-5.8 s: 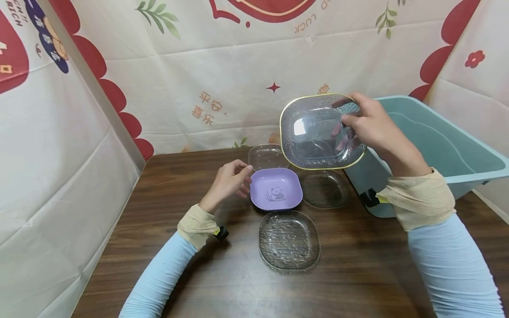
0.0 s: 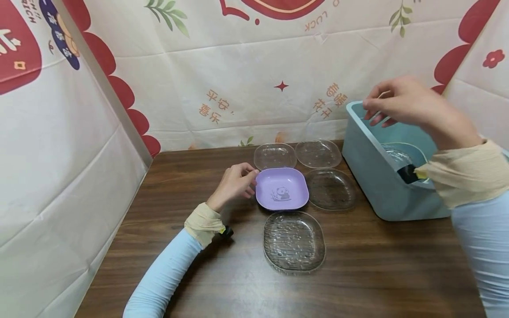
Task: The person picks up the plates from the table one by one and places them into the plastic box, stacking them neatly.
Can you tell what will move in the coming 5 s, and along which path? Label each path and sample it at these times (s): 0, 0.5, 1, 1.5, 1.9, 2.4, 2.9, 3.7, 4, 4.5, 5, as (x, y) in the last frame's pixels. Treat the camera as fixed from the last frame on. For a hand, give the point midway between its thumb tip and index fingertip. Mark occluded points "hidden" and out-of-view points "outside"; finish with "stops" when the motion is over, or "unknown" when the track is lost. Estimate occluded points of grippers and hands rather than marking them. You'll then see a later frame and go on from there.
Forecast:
clear textured plate: (275, 156) (275, 156) (275, 156) (275, 156) (275, 156) (275, 156) (276, 156) (275, 155) (270, 153) (266, 150) (262, 151)
left hand: (267, 173) (262, 168) (258, 165) (260, 167) (261, 168) (254, 149) (263, 154) (265, 157) (261, 154) (257, 153) (253, 154)
right hand: (371, 107) (329, 134) (312, 156) stops

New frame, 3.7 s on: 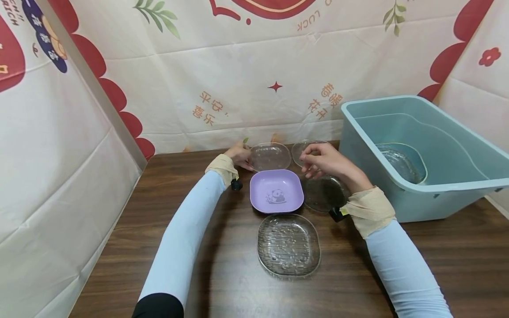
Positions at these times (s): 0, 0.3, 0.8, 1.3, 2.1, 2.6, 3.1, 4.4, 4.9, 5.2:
clear textured plate: (270, 156) (265, 155) (261, 152) (257, 153) (253, 156) (260, 165) (267, 170) (276, 176) (288, 167) (296, 160)
left hand: (260, 158) (256, 155) (252, 155) (248, 156) (242, 159) (248, 167) (254, 171) (264, 173) (266, 165) (266, 167)
right hand: (309, 159) (309, 160) (309, 160) (309, 160) (307, 162) (306, 162) (304, 159) (300, 159) (310, 150) (318, 142)

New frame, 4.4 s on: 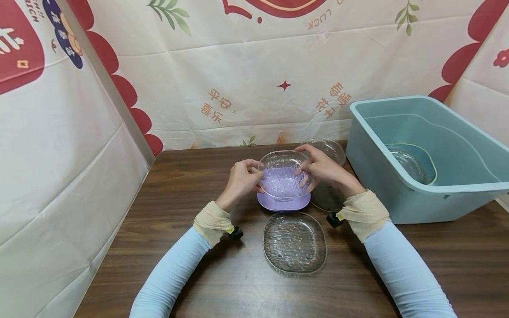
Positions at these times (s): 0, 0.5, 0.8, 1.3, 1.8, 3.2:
clear textured plate: (284, 174) (296, 166) (304, 159) (312, 151) (319, 146) (377, 97)
right hand: (308, 158) (317, 149) (327, 141) (335, 131) (343, 125) (406, 74)

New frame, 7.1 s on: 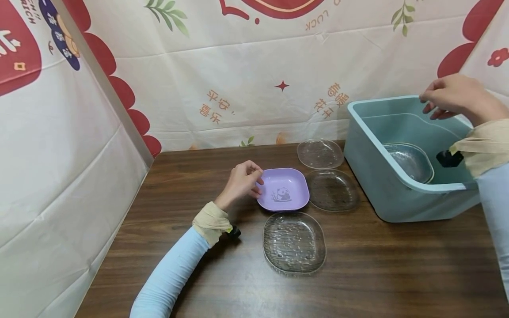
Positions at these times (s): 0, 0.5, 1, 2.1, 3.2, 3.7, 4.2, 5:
left hand: (270, 173) (264, 166) (262, 164) (262, 164) (261, 164) (263, 174) (271, 184) (268, 182)
right hand: (429, 101) (399, 97) (341, 124) (315, 155) (314, 156) (312, 158) stops

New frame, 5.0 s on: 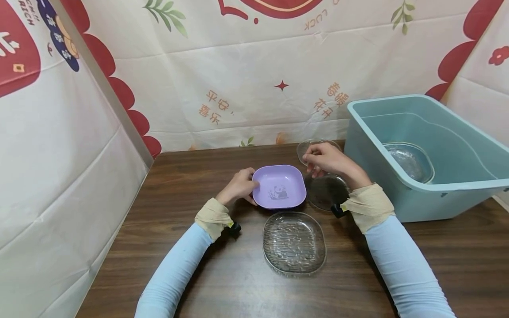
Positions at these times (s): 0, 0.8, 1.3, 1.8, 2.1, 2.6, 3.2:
purple panda plate: (279, 186) (276, 175) (280, 176) (281, 175) (282, 174) (291, 166) (294, 161)
left hand: (267, 182) (263, 172) (265, 172) (265, 170) (269, 167) (262, 157) (263, 161)
right hand: (313, 161) (305, 157) (296, 160) (298, 163) (299, 161) (309, 151) (311, 144)

